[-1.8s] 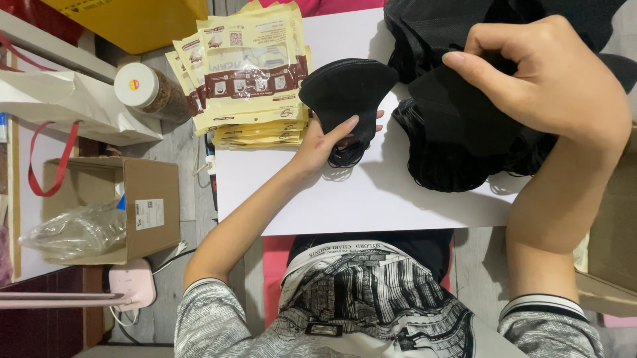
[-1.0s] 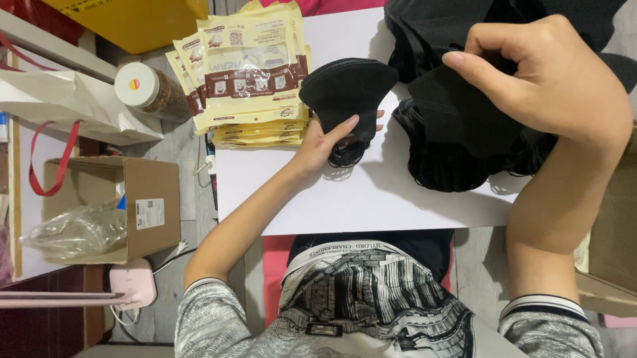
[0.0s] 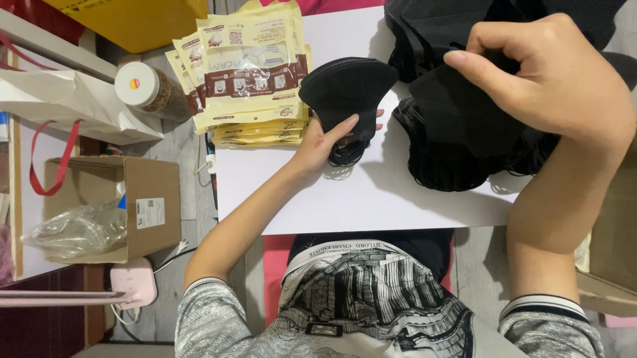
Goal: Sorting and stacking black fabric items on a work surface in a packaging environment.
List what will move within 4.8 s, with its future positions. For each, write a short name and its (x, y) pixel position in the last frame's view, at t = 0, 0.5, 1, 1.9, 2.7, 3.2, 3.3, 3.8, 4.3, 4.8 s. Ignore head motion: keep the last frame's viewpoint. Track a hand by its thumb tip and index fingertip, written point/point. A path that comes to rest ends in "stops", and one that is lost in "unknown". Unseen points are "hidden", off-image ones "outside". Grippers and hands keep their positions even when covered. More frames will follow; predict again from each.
black face mask: (468, 108) (467, 109) (465, 111) (446, 107) (354, 151) (346, 121) (347, 116) (350, 112) stops
left hand: (357, 117)/(371, 104) (356, 117)/(370, 103) (357, 117)/(372, 105) (357, 117)/(372, 104) (354, 120)/(358, 110) (354, 120)/(359, 106) (353, 120)/(358, 106) (312, 139)/(320, 125) (311, 146)/(322, 130) (311, 150)/(323, 131)
right hand: (452, 57)/(492, 80) (451, 58)/(487, 81) (449, 61)/(484, 84) (468, 68)/(466, 75) (370, 133)/(363, 131) (367, 101)/(379, 94) (368, 94)/(385, 86) (368, 86)/(388, 75) stops

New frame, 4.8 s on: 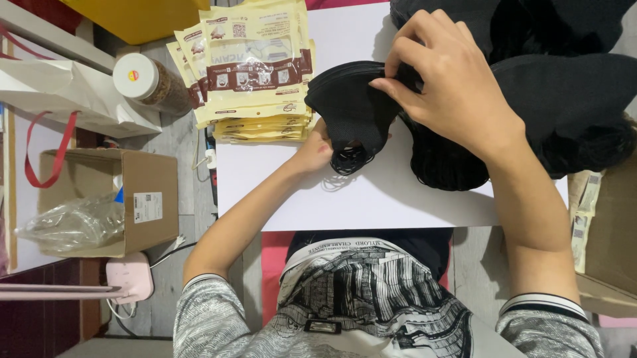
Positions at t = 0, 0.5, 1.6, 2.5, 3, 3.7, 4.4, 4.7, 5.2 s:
left hand: (313, 148)/(326, 129) (310, 149)/(326, 128) (325, 154)/(374, 110) (360, 145)/(383, 128) (360, 139)/(382, 123) (358, 144)/(381, 120) (366, 143)/(382, 127) (366, 142)/(382, 127) (365, 140)/(380, 121)
right hand: (376, 82)/(395, 72) (375, 83)/(397, 75) (371, 89)/(377, 58) (375, 87)/(384, 61) (374, 84)/(384, 59) (372, 100)/(380, 59) (371, 100)/(380, 62) (372, 100)/(381, 64) (383, 99)/(380, 63)

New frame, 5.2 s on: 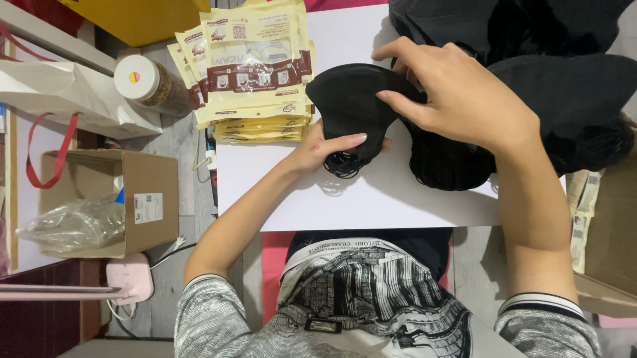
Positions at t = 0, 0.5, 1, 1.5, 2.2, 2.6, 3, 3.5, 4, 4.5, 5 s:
stack of black face masks: (352, 106) (355, 106) (355, 104) (352, 96) stops
black face mask: (352, 108) (356, 108) (355, 105) (352, 97) stops
black face mask: (560, 95) (560, 95) (560, 95) (560, 95) (560, 95) (560, 95) (560, 95) (538, 117) (537, 116) stops
left hand: (364, 138)/(379, 119) (360, 141)/(381, 111) (363, 126)/(380, 119) (358, 113)/(377, 106) (357, 113)/(375, 105) (355, 111)/(372, 100) (355, 110)/(371, 100) (355, 111)/(372, 101) (355, 112)/(373, 104) stops
right hand: (383, 97)/(379, 61) (385, 95)/(384, 61) (390, 96)/(388, 59) (467, 72)/(473, 50) (494, 91)/(494, 67) (503, 91)/(494, 63) (501, 92)/(493, 65) (500, 90)/(502, 74) (496, 86)/(501, 77) (492, 82)/(501, 72) (500, 69)/(508, 62)

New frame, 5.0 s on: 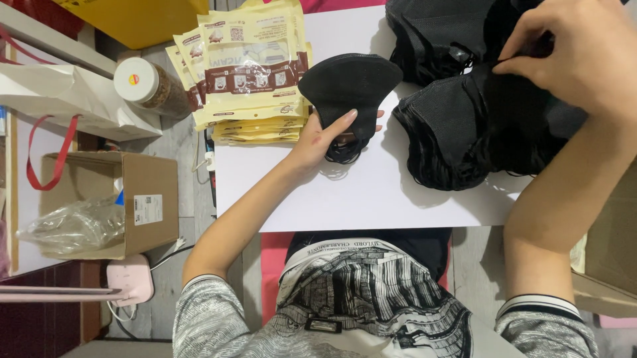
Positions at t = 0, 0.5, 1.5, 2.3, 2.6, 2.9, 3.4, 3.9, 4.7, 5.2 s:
black face mask: (529, 108) (526, 106) (531, 102) (510, 74) (497, 80) (460, 101) (418, 151) (393, 174) (375, 181) (363, 160)
right hand: (498, 67)/(506, 60) (501, 64)/(517, 60) (503, 42)/(542, 62) (535, 31)/(524, 39) (530, 39)/(512, 40) (468, 77)/(459, 67) (428, 136)/(427, 121) (395, 155)/(403, 147) (398, 164)/(387, 152) (398, 145)/(390, 137)

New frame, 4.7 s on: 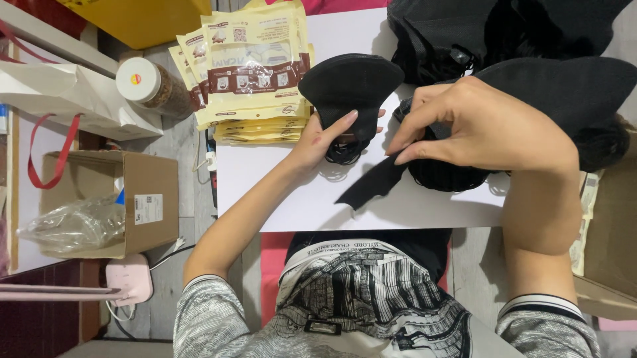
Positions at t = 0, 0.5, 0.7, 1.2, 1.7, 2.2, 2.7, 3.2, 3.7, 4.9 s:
stack of black face masks: (350, 95) (351, 96) (353, 96) (351, 93) (353, 99) (353, 100) (353, 102) (354, 104) (352, 105) (354, 110)
black face mask: (374, 183) (364, 162) (360, 149) (355, 125) (355, 112) (353, 109) (355, 109) stops
left hand: (357, 113)/(375, 105) (358, 116)/(373, 108) (358, 116)/(369, 110) (339, 138)/(341, 118) (316, 147)/(319, 128) (316, 155)/(321, 137) (317, 155)/(323, 136) (356, 134)/(367, 111) (357, 141)/(373, 114) (359, 142)/(379, 122)
right hand: (398, 167)/(386, 155) (398, 148)/(390, 140) (391, 139)/(394, 132) (387, 105)/(401, 100) (386, 88)/(403, 83) (382, 83)/(401, 81) (384, 80)/(401, 82) (386, 82)/(405, 85) (384, 84)/(395, 56) (387, 91)/(401, 81)

